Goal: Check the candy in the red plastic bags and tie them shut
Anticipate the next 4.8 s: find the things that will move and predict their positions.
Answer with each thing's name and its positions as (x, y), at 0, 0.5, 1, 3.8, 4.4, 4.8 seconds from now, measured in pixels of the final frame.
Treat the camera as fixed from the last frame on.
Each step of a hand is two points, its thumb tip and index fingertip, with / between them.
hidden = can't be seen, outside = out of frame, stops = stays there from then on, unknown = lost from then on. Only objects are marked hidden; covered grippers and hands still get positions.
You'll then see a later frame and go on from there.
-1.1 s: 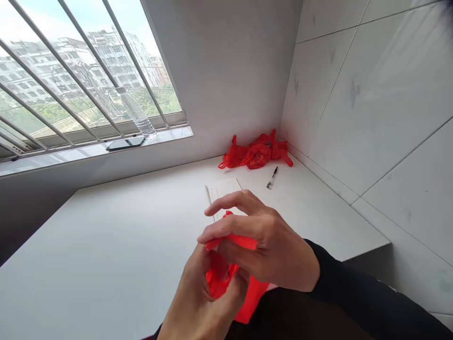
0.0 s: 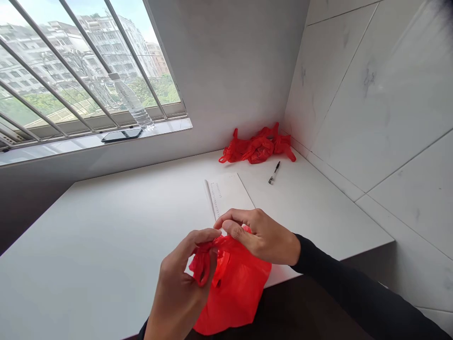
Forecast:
red plastic bag of candy: (232, 288) (234, 281) (232, 258) hidden hidden hidden
red plastic bag of candy: (236, 150) (236, 150) (236, 150) (230, 147) (218, 200) (222, 203)
left hand: (218, 250)/(220, 240) (208, 248)/(207, 249) (194, 264)/(190, 294) (188, 220)/(188, 211) (213, 198)/(211, 195) (209, 201)/(208, 202)
right hand: (225, 228)/(214, 232) (223, 229)/(224, 235) (253, 196)/(254, 209) (226, 152)/(229, 149) (231, 199)/(222, 191) (240, 190)/(236, 191)

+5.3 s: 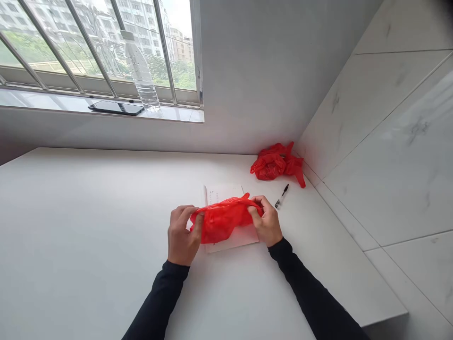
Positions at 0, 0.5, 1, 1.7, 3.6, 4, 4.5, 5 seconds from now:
red plastic bag of candy: (222, 220) (216, 210) (216, 203) (214, 198) (217, 231) (226, 222) (233, 221) (231, 212)
left hand: (203, 212)/(201, 213) (209, 184)/(209, 185) (194, 164)/(185, 175) (203, 158)/(184, 142) (212, 202)/(215, 191) (219, 193)/(219, 188) (217, 203)/(219, 204) (217, 186)/(226, 167)
right hand: (249, 206)/(248, 206) (240, 184)/(239, 179) (254, 179)/(251, 183) (244, 201)/(244, 200) (230, 223)/(224, 223) (256, 211)/(238, 206) (280, 224)/(279, 228) (274, 185)/(266, 193)

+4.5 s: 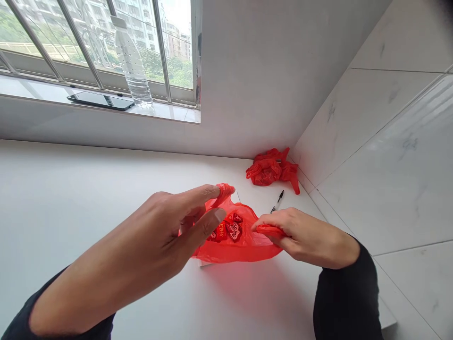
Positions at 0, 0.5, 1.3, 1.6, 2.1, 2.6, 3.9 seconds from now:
red plastic bag of candy: (234, 236) (234, 229) (241, 267) (240, 274) (226, 263) (224, 244) (224, 205)
left hand: (219, 219)/(219, 218) (221, 202)/(232, 179) (272, 231)/(268, 208) (277, 244)/(273, 220) (252, 188)/(245, 204) (248, 205)/(243, 216) (193, 211)/(169, 231)
right hand: (283, 239)/(282, 243) (279, 198)/(268, 205) (265, 203)/(253, 193) (258, 207)/(247, 210) (252, 190)/(244, 184) (259, 207)/(249, 180) (256, 171)/(256, 179)

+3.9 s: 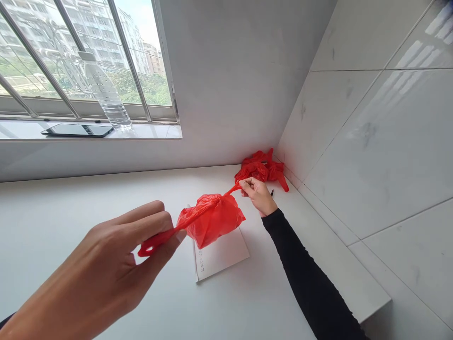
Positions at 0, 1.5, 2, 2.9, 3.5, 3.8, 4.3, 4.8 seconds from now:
red plastic bag of candy: (212, 219) hidden outside hidden hidden hidden hidden hidden
red plastic bag of candy: (253, 171) (253, 171) (253, 171) (253, 171) (248, 173) (249, 179) (250, 183) (216, 212)

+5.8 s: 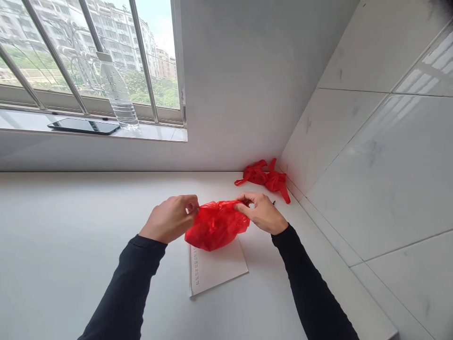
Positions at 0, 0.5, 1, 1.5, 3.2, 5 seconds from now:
red plastic bag of candy: (216, 225) (216, 220) (210, 221) (214, 222) hidden (230, 252)
left hand: (194, 213)/(195, 219) (203, 208)/(208, 206) (195, 196)/(191, 203) (207, 200)/(209, 193) unknown
right hand: (236, 207)/(233, 209) (233, 202)/(234, 203) (229, 201)/(229, 199) (236, 194)/(238, 202) unknown

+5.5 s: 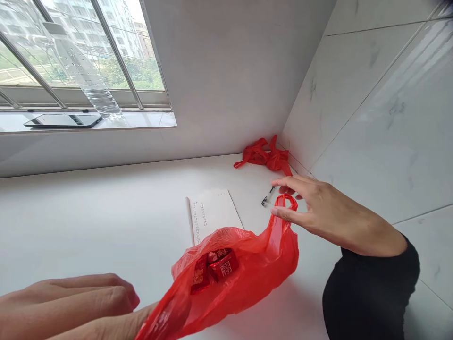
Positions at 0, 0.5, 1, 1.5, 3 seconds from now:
red plastic bag of candy: (230, 274) (233, 247) (233, 222) (217, 257) (207, 241)
right hand: (275, 206)/(272, 189) (301, 169)/(301, 159) (252, 216)/(238, 186) (230, 196)/(223, 193) (221, 194)/(227, 189)

